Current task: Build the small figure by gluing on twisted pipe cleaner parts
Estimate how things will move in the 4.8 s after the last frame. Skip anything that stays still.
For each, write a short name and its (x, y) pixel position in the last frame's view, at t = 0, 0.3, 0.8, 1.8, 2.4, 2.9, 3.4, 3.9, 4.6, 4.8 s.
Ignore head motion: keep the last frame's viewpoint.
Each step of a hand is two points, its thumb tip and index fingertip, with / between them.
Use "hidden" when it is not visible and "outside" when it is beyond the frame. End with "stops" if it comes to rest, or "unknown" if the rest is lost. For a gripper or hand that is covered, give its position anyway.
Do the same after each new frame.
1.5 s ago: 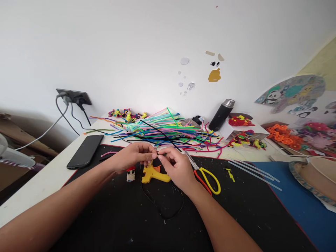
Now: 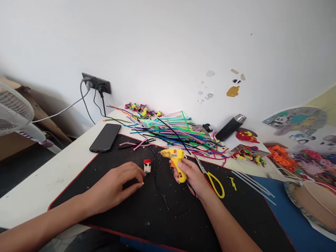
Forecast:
yellow hot glue gun: (175, 158) (181, 159) (171, 174) (168, 174) (168, 174) (168, 173) (168, 172) (168, 171) (171, 173) (178, 168)
right hand: (177, 162)/(171, 165) (181, 159)/(174, 163) (166, 176)/(165, 189) (163, 177)/(165, 188) (163, 178)/(167, 190) (163, 178)/(164, 187) (164, 178)/(167, 188) (164, 177)/(168, 188) (166, 178)/(168, 190) (172, 172)/(174, 187)

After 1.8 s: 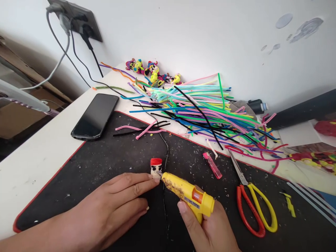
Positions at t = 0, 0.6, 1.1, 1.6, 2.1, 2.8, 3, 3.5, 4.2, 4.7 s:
yellow hot glue gun: (189, 195) (189, 195) (189, 195) (189, 194) (190, 194) (192, 193) (205, 182) (196, 166) (183, 174) (180, 171)
tiny beige pipe cleaner piece: hidden hidden hidden hidden hidden hidden hidden hidden (146, 221) (154, 238)
left hand: (141, 206)/(147, 209) (141, 205)/(148, 209) (141, 206)/(149, 208) (142, 205)/(147, 209) (142, 205)/(148, 207) (140, 204)/(148, 206) (141, 205)/(148, 206) (142, 207)/(148, 210) (145, 226)/(142, 221) (156, 247)/(150, 235)
right hand: (180, 201)/(183, 218) (179, 203)/(185, 221) (179, 201)/(181, 215) (181, 200)/(185, 220) (182, 200)/(187, 221) (185, 203)/(186, 218) (196, 192)/(197, 209) (195, 178)/(200, 164) (199, 205)/(192, 205) (163, 237)/(159, 237)

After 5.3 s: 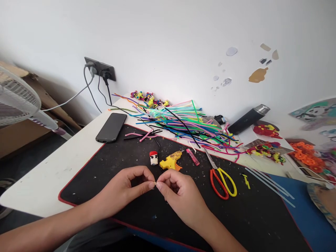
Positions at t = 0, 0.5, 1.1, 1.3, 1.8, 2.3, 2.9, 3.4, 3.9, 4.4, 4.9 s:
small figure head with red cap: (153, 157) (153, 157) (153, 157) (154, 157) (161, 160) (170, 163) (171, 171) stops
tiny beige pipe cleaner piece: (156, 183) (156, 184) (162, 181) (163, 181) (176, 179) (181, 178) (175, 176) hidden hidden hidden hidden
left hand: (157, 181)/(153, 186) (158, 182)/(153, 188) (153, 165)/(152, 151) (154, 167)/(155, 150) unknown
right hand: (158, 183)/(157, 188) (157, 185)/(158, 189) (163, 181)/(164, 186) (164, 180)/(166, 185) (176, 178)/(178, 183) (183, 176)/(183, 182) (176, 175)/(177, 180) (174, 176)/(175, 181) stops

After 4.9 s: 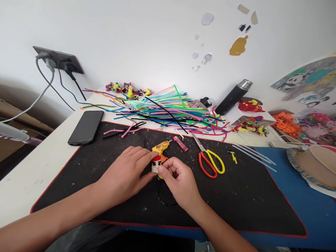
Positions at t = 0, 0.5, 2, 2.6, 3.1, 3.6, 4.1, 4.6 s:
small figure head with red cap: (156, 165) (156, 165) (156, 164) (156, 164) (148, 148) (141, 139) (142, 143) (134, 140)
left hand: (154, 170)/(158, 158) (154, 170)/(158, 158) (155, 168)/(157, 159) (155, 169)/(158, 158) (149, 154)/(151, 141) (142, 145)/(142, 132) (144, 149)/(143, 138) (137, 146)/(136, 137)
right hand: (159, 167)/(162, 173) (158, 167)/(161, 174) (156, 168)/(160, 176) (157, 168)/(160, 176) (172, 167)/(173, 176) (164, 172)/(167, 179) unknown

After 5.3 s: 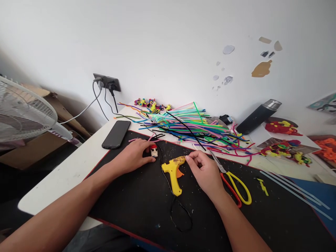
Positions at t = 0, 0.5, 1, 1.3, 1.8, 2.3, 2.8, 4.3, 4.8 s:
small figure head with red cap: (154, 151) (154, 151) (154, 152) (154, 152) (154, 152) (154, 151) (158, 151) (162, 157) (162, 157)
left hand: (156, 158)/(156, 147) (157, 156)/(157, 147) (156, 158)/(156, 148) (155, 158)/(157, 147) (155, 158)/(156, 148) (154, 156)/(157, 147) (159, 157)/(161, 147) (162, 163)/(166, 153) (162, 162)/(166, 153)
right hand: (187, 156)/(189, 162) (184, 159)/(186, 164) (184, 159)/(185, 164) (184, 159)/(185, 164) (183, 160)/(185, 164) (183, 161)/(184, 165) (172, 170)/(170, 162) (163, 181)/(161, 162) (163, 182)/(160, 161)

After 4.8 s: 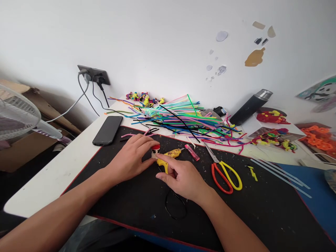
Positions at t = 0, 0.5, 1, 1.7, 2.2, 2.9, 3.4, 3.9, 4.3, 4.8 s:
small figure head with red cap: (155, 150) (156, 150) (156, 151) (156, 150) (156, 151) (156, 150) (156, 150) (150, 144) (149, 147) (149, 147)
left hand: (156, 156)/(160, 146) (157, 156)/(159, 146) (157, 156)/(159, 146) (158, 157)/(159, 145) (158, 158)/(160, 146) (158, 156)/(160, 145) (158, 156)/(160, 145) (152, 150)/(153, 140) (152, 153)/(152, 143) (151, 151)/(150, 138)
right hand: (157, 175)/(154, 155) (158, 175)/(154, 155) (158, 176)/(154, 155) (160, 170)/(159, 152) (158, 174)/(155, 154) (158, 174)/(156, 154) (159, 173)/(156, 155) (171, 159)/(168, 147) (171, 156)/(168, 149) (185, 131)/(181, 135)

